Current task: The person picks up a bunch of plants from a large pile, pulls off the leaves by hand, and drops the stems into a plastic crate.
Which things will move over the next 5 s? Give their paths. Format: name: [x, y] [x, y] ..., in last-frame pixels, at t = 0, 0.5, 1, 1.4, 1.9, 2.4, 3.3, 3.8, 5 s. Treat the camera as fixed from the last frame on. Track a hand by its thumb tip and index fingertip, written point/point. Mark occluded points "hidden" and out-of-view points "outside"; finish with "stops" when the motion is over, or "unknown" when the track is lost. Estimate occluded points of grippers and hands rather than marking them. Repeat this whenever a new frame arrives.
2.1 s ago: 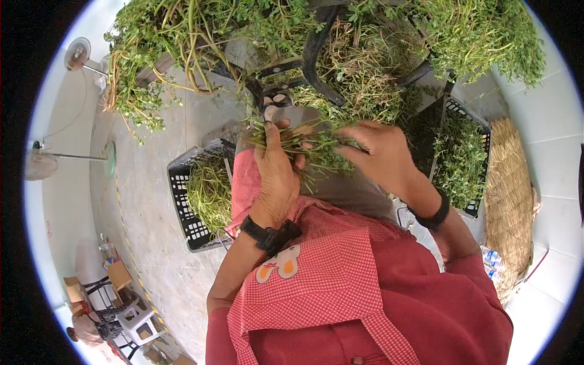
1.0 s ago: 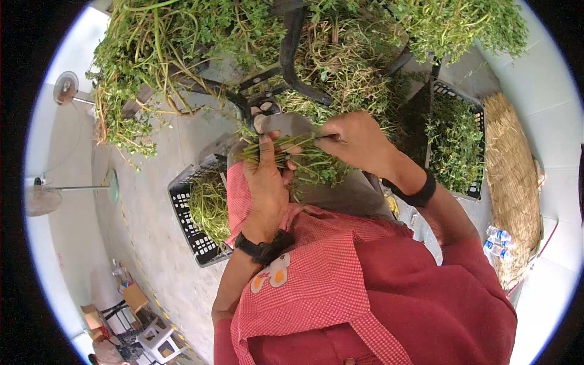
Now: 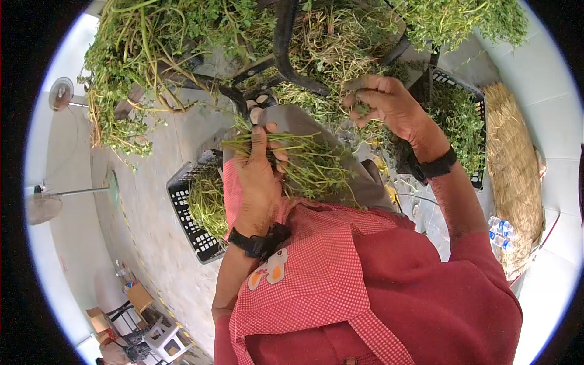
bunch of leafy green stems: [297, 159] [296, 158] [298, 162] [297, 163] [297, 167] [290, 175] [287, 173] [282, 181] [277, 178]
left hand: [256, 127]/[272, 130] [253, 126]/[269, 128] [248, 128]/[266, 131] [250, 128]/[268, 132] [251, 132]/[271, 138] [229, 131]/[249, 142] [230, 137]/[255, 153] [223, 135]/[237, 160] [218, 137]/[230, 156]
right hand: [360, 87]/[348, 87] [339, 160]/[341, 150] [370, 103]/[357, 108] [332, 155]/[329, 145] [327, 125]/[336, 112] [330, 140]/[324, 136] [329, 152]/[331, 139] [364, 98]/[356, 101] [361, 101]/[355, 104]

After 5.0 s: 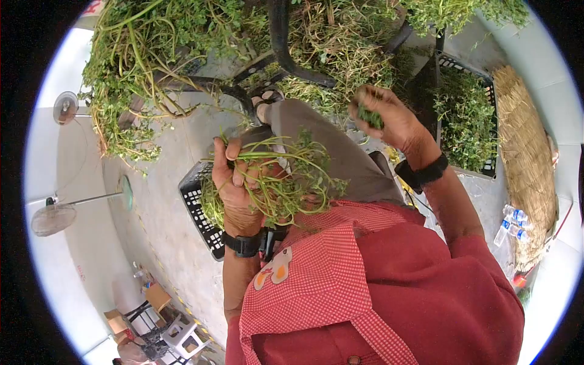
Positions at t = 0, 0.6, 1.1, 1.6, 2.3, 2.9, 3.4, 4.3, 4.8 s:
bunch of leafy green stems: [278, 177] [277, 189] [286, 171] [302, 178] [283, 185] [278, 180] [273, 179] [267, 178] [268, 187]
left hand: [217, 140]/[230, 158] [216, 144]/[236, 172] [224, 134]/[246, 154] [260, 148]/[286, 171] [216, 147]/[230, 171] [211, 145]/[225, 168] [207, 145]/[221, 164] [207, 147]/[222, 162] [205, 148]/[218, 167]
right hand: [361, 92]/[356, 95] [319, 177]/[307, 160] [324, 140]/[317, 133] [334, 114]/[336, 110] [313, 158]/[303, 142] [435, 93]/[445, 89] [332, 149]/[320, 137] [349, 91]/[339, 95] [316, 146]/[311, 146]

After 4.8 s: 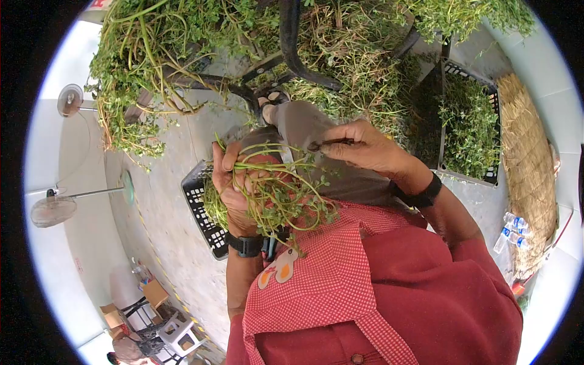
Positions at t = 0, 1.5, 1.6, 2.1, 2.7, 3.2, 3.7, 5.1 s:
bunch of leafy green stems: [276, 186] [282, 162] [288, 167] [281, 161] [278, 162] [289, 161] [276, 157] [281, 159]
left hand: [214, 145]/[227, 165] [229, 138]/[247, 146] [242, 138]/[260, 149] [235, 140]/[246, 145] [240, 141]/[253, 144] [247, 136]/[259, 140] [238, 141]/[249, 144] [233, 145]/[242, 151]
right hand: [325, 148]/[320, 148] [328, 142]/[329, 147] [342, 119]/[341, 125] [335, 126]/[329, 130] [313, 169]/[316, 161] [329, 148]/[344, 162] [303, 149]/[306, 144] [389, 113]/[386, 103]

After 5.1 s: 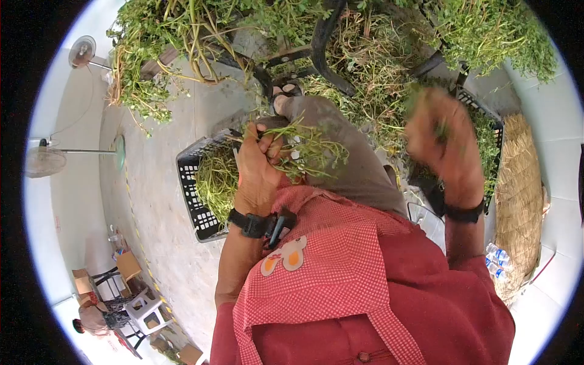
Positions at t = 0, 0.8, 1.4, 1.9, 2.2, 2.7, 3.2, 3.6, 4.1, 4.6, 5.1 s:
bunch of leafy green stems: [299, 148] [297, 143] [295, 150] [300, 149] [297, 150] [288, 143] [291, 138] [300, 142] [308, 157] [269, 140] [278, 144]
left hand: [252, 123]/[262, 131] [252, 121]/[265, 127] [253, 124]/[263, 129] [249, 125]/[259, 130] [250, 127]/[260, 132] [242, 127]/[257, 129] [243, 123]/[259, 123] [258, 119]/[277, 122] [267, 120]/[282, 132] [228, 130]/[243, 129] [237, 124]/[255, 126]
right hand: [424, 125]/[423, 115] [332, 138]/[334, 114] [399, 267]/[389, 273] [361, 140]/[357, 140] [337, 150]/[345, 148] [361, 170]/[354, 178] [346, 146]/[339, 148] [307, 151]/[297, 145] [335, 203]/[333, 193] [476, 135]/[481, 122] [310, 157]/[310, 152]

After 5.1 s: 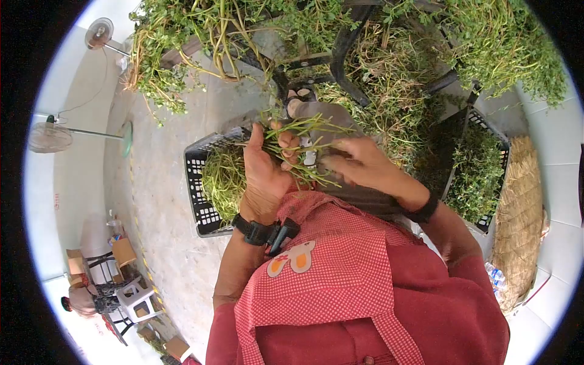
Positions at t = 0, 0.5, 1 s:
left hand: [257, 123]/[276, 128] [258, 127]/[276, 135] [245, 125]/[257, 133]
right hand: [327, 163]/[327, 158] [318, 180]/[327, 181] [345, 178]/[338, 169]

